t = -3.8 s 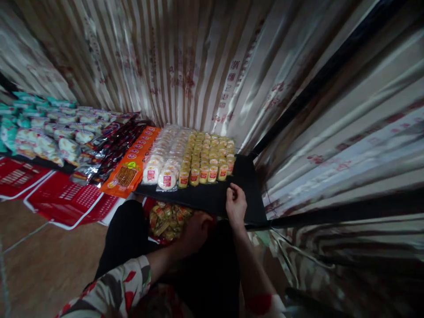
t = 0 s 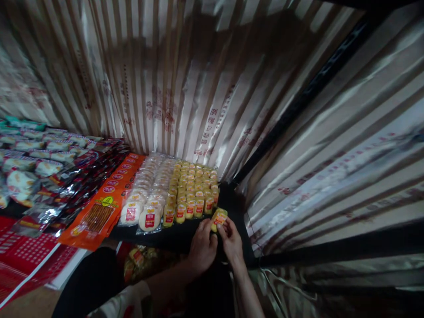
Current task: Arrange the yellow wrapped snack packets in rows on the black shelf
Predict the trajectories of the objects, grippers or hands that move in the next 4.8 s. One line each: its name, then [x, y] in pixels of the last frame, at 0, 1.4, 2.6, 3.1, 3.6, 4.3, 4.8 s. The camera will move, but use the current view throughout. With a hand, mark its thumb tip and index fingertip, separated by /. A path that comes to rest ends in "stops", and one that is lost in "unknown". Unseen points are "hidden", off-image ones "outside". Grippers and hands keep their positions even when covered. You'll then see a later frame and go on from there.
yellow snack packet with red label: [219, 218] [217, 202] stops
yellow snack packet with red label: hidden hidden hidden hidden hidden [156, 260] [180, 239]
left hand: [213, 236]/[214, 222] [208, 228]/[211, 222] [141, 271]/[148, 267] unknown
right hand: [219, 224]/[221, 217] [218, 209]/[222, 204] [142, 264]/[137, 257] unknown

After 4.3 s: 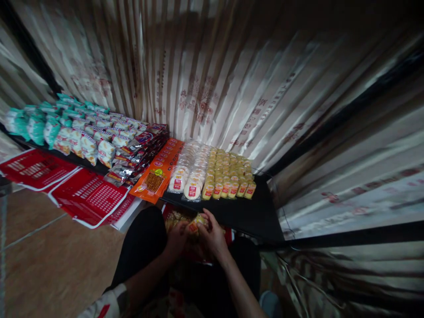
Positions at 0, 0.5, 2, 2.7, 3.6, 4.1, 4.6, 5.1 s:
yellow snack packet with red label: [201, 222] [222, 210] [228, 195] stops
left hand: [190, 228]/[191, 226] [212, 217]/[213, 211] [219, 214]/[226, 203] [211, 208]/[212, 198] [209, 209]/[211, 198] [211, 209]/[213, 199] [224, 208]/[225, 199] [224, 207]/[224, 195]
right hand: [200, 224]/[203, 210] [219, 217]/[222, 209] [231, 199]/[233, 196] [217, 200]/[211, 192] [217, 203]/[215, 190] [220, 200]/[214, 189] [225, 196]/[217, 192] [228, 177]/[224, 170]

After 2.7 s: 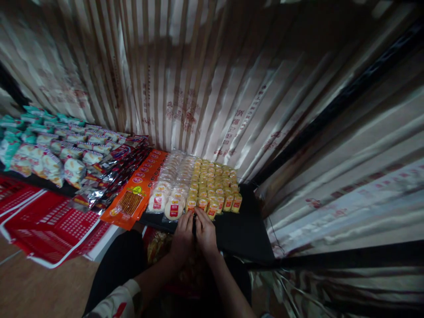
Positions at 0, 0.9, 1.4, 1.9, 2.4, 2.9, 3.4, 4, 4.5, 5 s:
left hand: [192, 228]/[194, 215] [191, 229]/[193, 216] [193, 230]/[195, 217] [206, 228]/[208, 216] [206, 227]/[207, 212] [206, 224]/[208, 210] [208, 224]/[209, 208] [206, 225]/[208, 211] [204, 227]/[209, 219] [212, 229]/[216, 216]
right hand: [198, 219]/[192, 209] [199, 221]/[197, 206] [202, 218]/[197, 204] [207, 213]/[200, 208] [210, 191]/[205, 183] [201, 179]/[204, 174] [198, 170]/[202, 165] [220, 181]/[217, 177] [218, 212]/[215, 212] [219, 212]/[215, 206]

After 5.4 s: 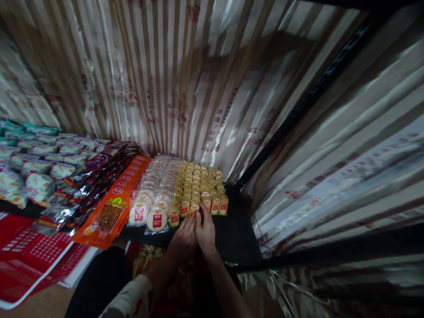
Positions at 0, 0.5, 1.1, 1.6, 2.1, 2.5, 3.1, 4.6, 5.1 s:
right hand: [199, 213]/[200, 204] [198, 206]/[201, 198] [200, 198]/[200, 192] [198, 193]/[199, 188] [197, 192]/[199, 188] [196, 189]/[199, 185] [194, 185]/[196, 181] [206, 202]/[212, 191] [208, 203]/[211, 191]

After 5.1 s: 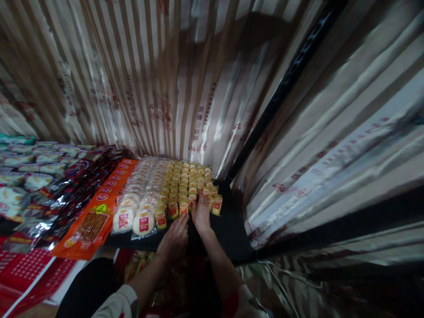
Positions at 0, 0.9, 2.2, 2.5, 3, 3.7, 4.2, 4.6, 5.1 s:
left hand: [185, 235]/[189, 225] [194, 229]/[200, 215] [196, 226]/[201, 217] [195, 226]/[199, 215] stops
right hand: [196, 201]/[198, 188] [199, 206]/[198, 195] [195, 188]/[196, 183] [191, 186]/[193, 178] [191, 181]/[194, 178] [196, 170]/[195, 168] [196, 170]/[194, 168] stops

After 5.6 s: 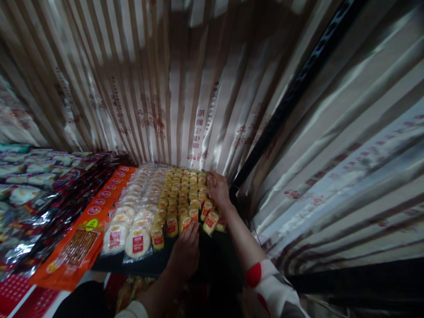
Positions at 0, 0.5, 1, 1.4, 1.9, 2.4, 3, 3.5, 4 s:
right hand: [210, 178]/[210, 172] [215, 222]/[220, 214] [206, 223]/[208, 212] [209, 215]/[208, 209] [204, 214]/[205, 201] [204, 215]/[205, 202] [204, 217]/[206, 201] [205, 213]/[209, 200] [204, 205]/[208, 195]

